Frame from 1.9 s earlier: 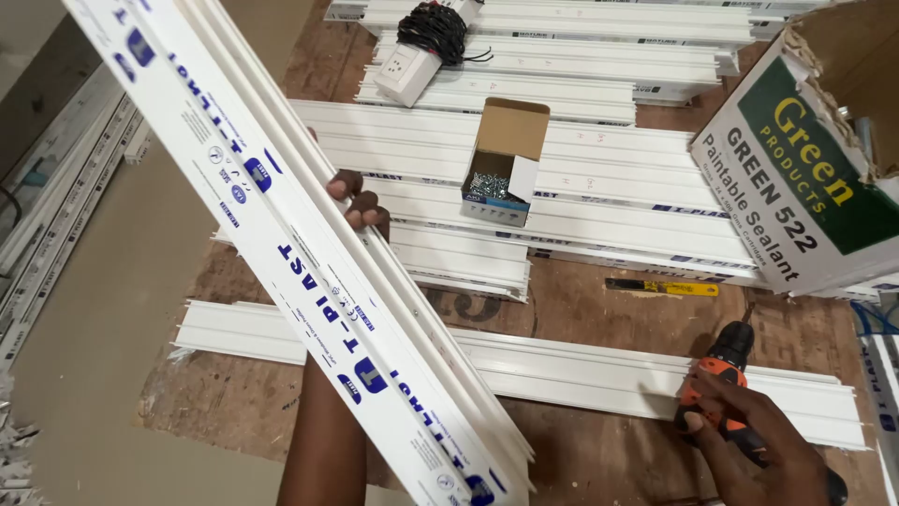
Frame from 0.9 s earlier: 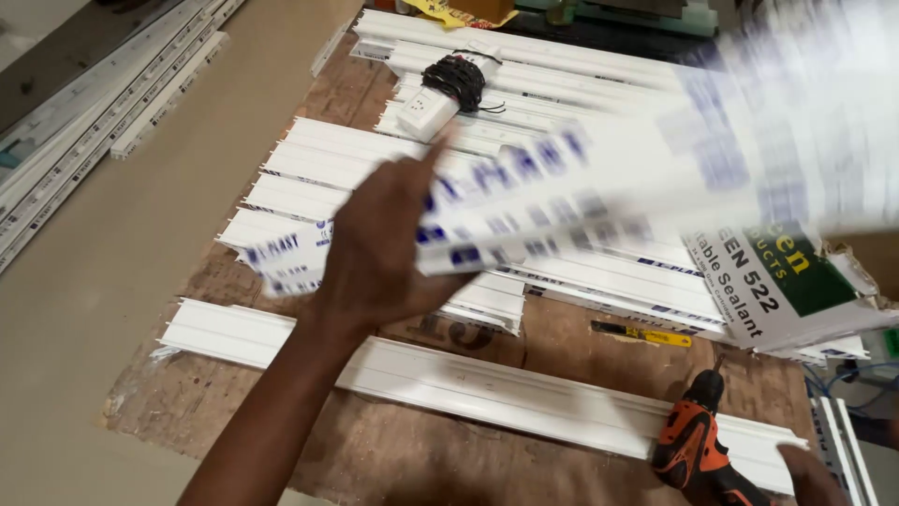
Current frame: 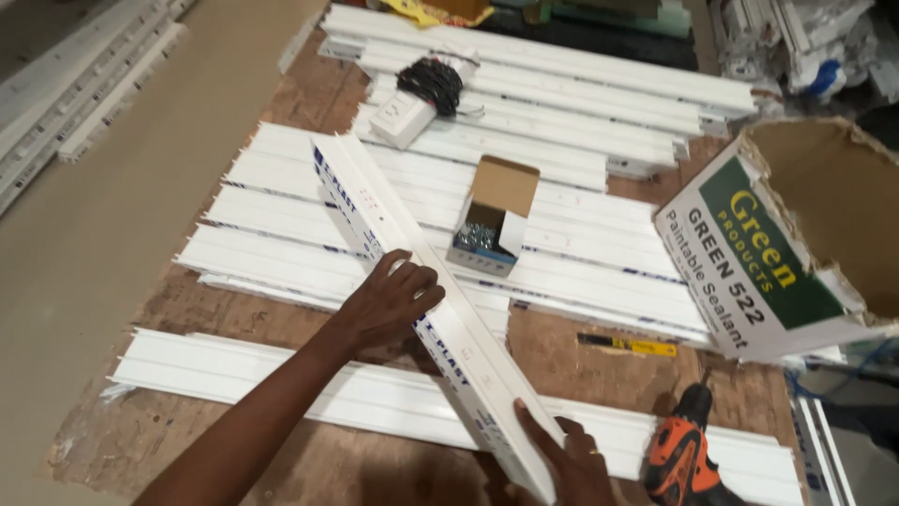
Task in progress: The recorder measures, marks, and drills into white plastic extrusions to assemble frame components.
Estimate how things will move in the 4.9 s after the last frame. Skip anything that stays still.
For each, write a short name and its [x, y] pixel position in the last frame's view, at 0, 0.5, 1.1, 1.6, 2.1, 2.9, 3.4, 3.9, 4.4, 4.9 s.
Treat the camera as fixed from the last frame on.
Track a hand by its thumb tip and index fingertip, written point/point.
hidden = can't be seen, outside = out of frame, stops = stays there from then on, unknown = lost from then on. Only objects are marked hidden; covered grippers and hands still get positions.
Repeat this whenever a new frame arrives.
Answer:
white plastic extrusion with blue lettering: [428, 292] [409, 293] [426, 314] [420, 311] [411, 282] stops
left hand: [426, 312]/[437, 294] [378, 313]/[399, 279] [482, 313]/[474, 298] [485, 308]/[466, 312] [478, 307]/[461, 308] [444, 311]/[438, 308] [449, 313]/[442, 310] [456, 312]/[449, 305] [458, 311]/[451, 306] [463, 309]/[456, 306]
right hand: [510, 490]/[516, 403] [474, 455]/[474, 367] [624, 481]/[630, 455] outside outside [751, 200]/[736, 179] [724, 203]/[738, 186] [724, 202]/[749, 177] [730, 204]/[733, 182] [743, 203]/[729, 185]

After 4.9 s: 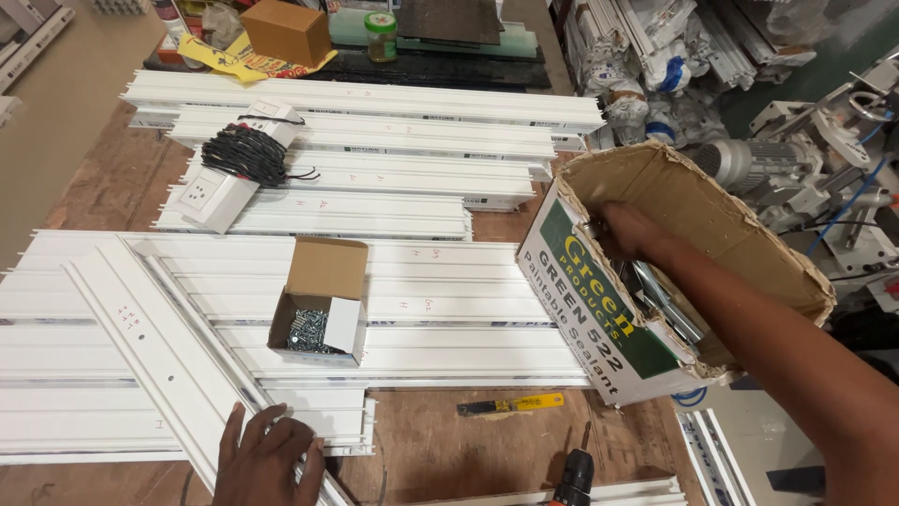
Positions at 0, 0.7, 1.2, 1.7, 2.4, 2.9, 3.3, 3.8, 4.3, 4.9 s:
pair of short metal channels: hidden hidden [610, 228] [553, 391] [510, 426] stops
left hand: [315, 446]/[313, 437] [316, 446]/[313, 438] [314, 442]/[312, 436] [321, 439]/[311, 436] [322, 435]/[313, 434] [324, 447]/[313, 444] [329, 435]/[322, 442] stops
right hand: [598, 236]/[583, 218] [607, 242]/[586, 222] [641, 229]/[631, 213] [596, 398]/[575, 376] [546, 425]/[532, 407] [667, 235]/[660, 211] [612, 252]/[593, 218] [607, 255]/[597, 224] [611, 250]/[609, 223] [649, 234]/[659, 216]

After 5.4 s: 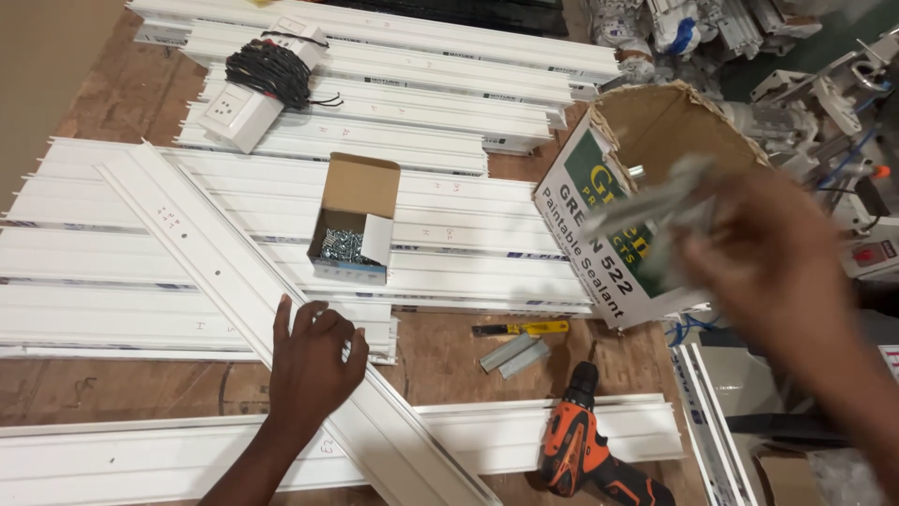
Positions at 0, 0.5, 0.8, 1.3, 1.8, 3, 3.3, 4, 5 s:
handful of short metal channels: [660, 204] [492, 338] [489, 346] [499, 338] stops
short metal channel insert: hidden hidden hidden [458, 339] [520, 425] outside outside hidden hidden
left hand: [358, 333]/[350, 337] [363, 328]/[354, 331] [362, 326]/[352, 331] [364, 325]/[356, 328] [363, 324]/[355, 328] [362, 321]/[354, 318] [362, 322]/[355, 320] [362, 321]/[355, 317] [366, 315]/[356, 311]
right hand: [684, 238]/[700, 207] [508, 387]/[495, 326] [528, 342]/[508, 316] [459, 355]/[458, 338] [549, 451]/[546, 427] outside outside outside outside

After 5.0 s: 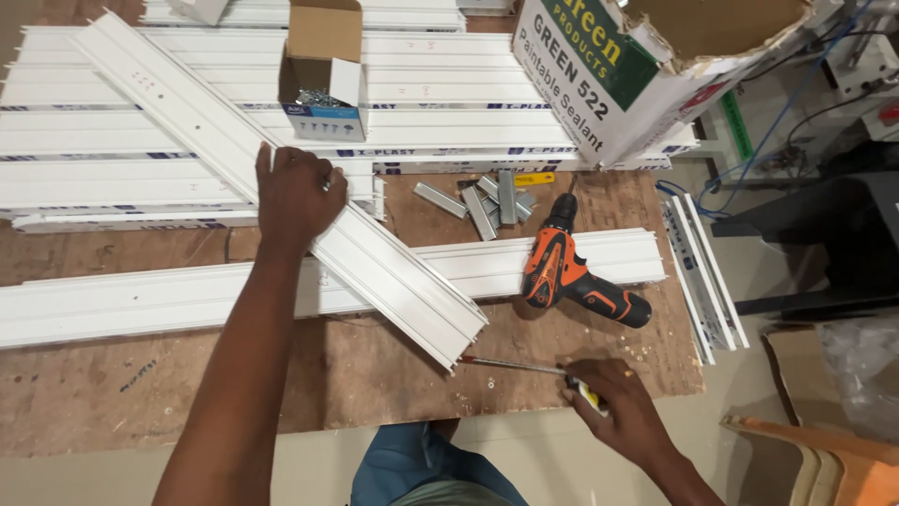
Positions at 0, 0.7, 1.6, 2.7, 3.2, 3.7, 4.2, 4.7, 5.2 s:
white and yellow tape measure: [589, 394] [601, 475] [596, 476] [560, 441] [530, 412] [504, 389] [485, 374] [485, 374] [497, 383]
right hand: [569, 393]/[567, 372] [587, 452]/[580, 442] [584, 453]/[573, 448] [546, 417]/[537, 411] [510, 405]/[511, 394] [483, 384]/[486, 372] [466, 369]/[472, 360] [465, 368]/[471, 360] [478, 378]/[481, 366]

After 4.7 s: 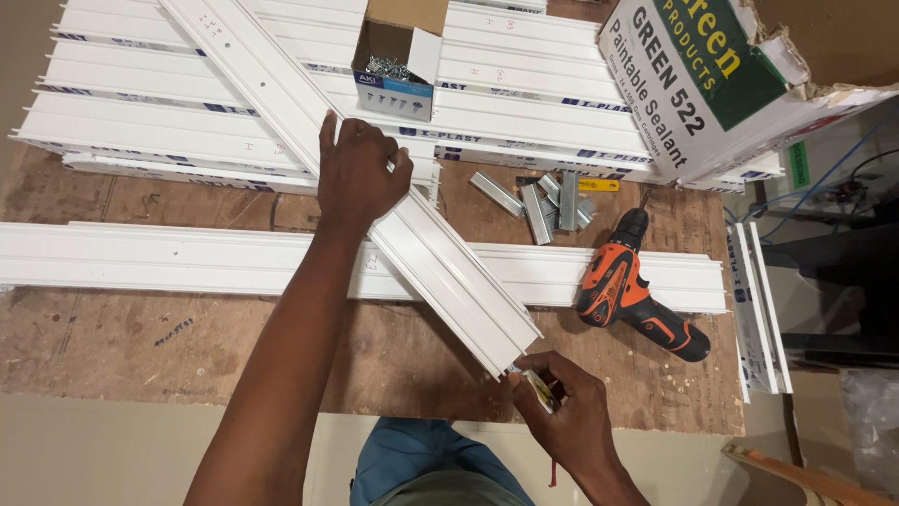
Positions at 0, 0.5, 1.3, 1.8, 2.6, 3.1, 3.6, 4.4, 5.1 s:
white and yellow tape measure: [539, 389] [551, 400] [566, 424] [571, 429] [564, 412] [650, 475] [662, 476] [539, 382] [539, 379]
left hand: [402, 154]/[394, 164] [403, 152]/[394, 161] [407, 152]/[397, 164] [408, 153]/[398, 163] [409, 152]/[397, 159] [413, 153]/[404, 164] [407, 151]/[398, 163] [409, 152]/[400, 170] [411, 47]/[416, 46]
right hand: [516, 379]/[521, 370] [528, 391]/[531, 378] [551, 405]/[546, 395] [556, 404]/[549, 397] [545, 391]/[549, 404] [634, 456]/[642, 469] [649, 454]/[654, 461] [524, 360]/[526, 375] [527, 364]/[524, 371]

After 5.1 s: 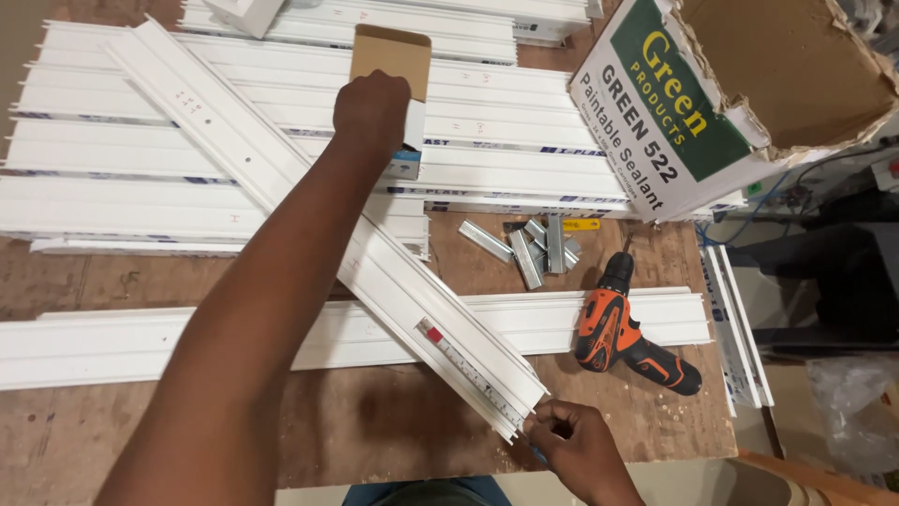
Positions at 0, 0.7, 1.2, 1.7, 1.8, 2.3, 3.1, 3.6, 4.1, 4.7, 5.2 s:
white and yellow tape measure: [541, 441] [547, 444] [544, 446] [544, 448] [545, 448] [550, 443] [554, 443] [555, 437] [560, 443] [627, 461] [642, 415]
small silver screws: hidden hidden hidden hidden hidden hidden hidden [340, 402] [377, 348] [383, 340] [386, 340]
left hand: [382, 117]/[387, 114] [375, 133]/[378, 131] [374, 141]/[381, 134] [379, 115]/[374, 113] [374, 102]/[375, 103] [343, 338]/[341, 335] [345, 417]/[352, 402] [363, 376]/[365, 356] [402, 333]/[407, 316] [409, 334]/[412, 290] [413, 335]/[408, 279]
right hand: [527, 426]/[525, 433] [533, 430]/[534, 443] [528, 433]/[530, 445] [528, 434]/[532, 446] [530, 434]/[532, 446] [536, 430]/[535, 437] [537, 428]/[536, 433] [541, 425]/[539, 430] [541, 424]/[543, 433] [612, 440]/[612, 438] [623, 417]/[627, 404]

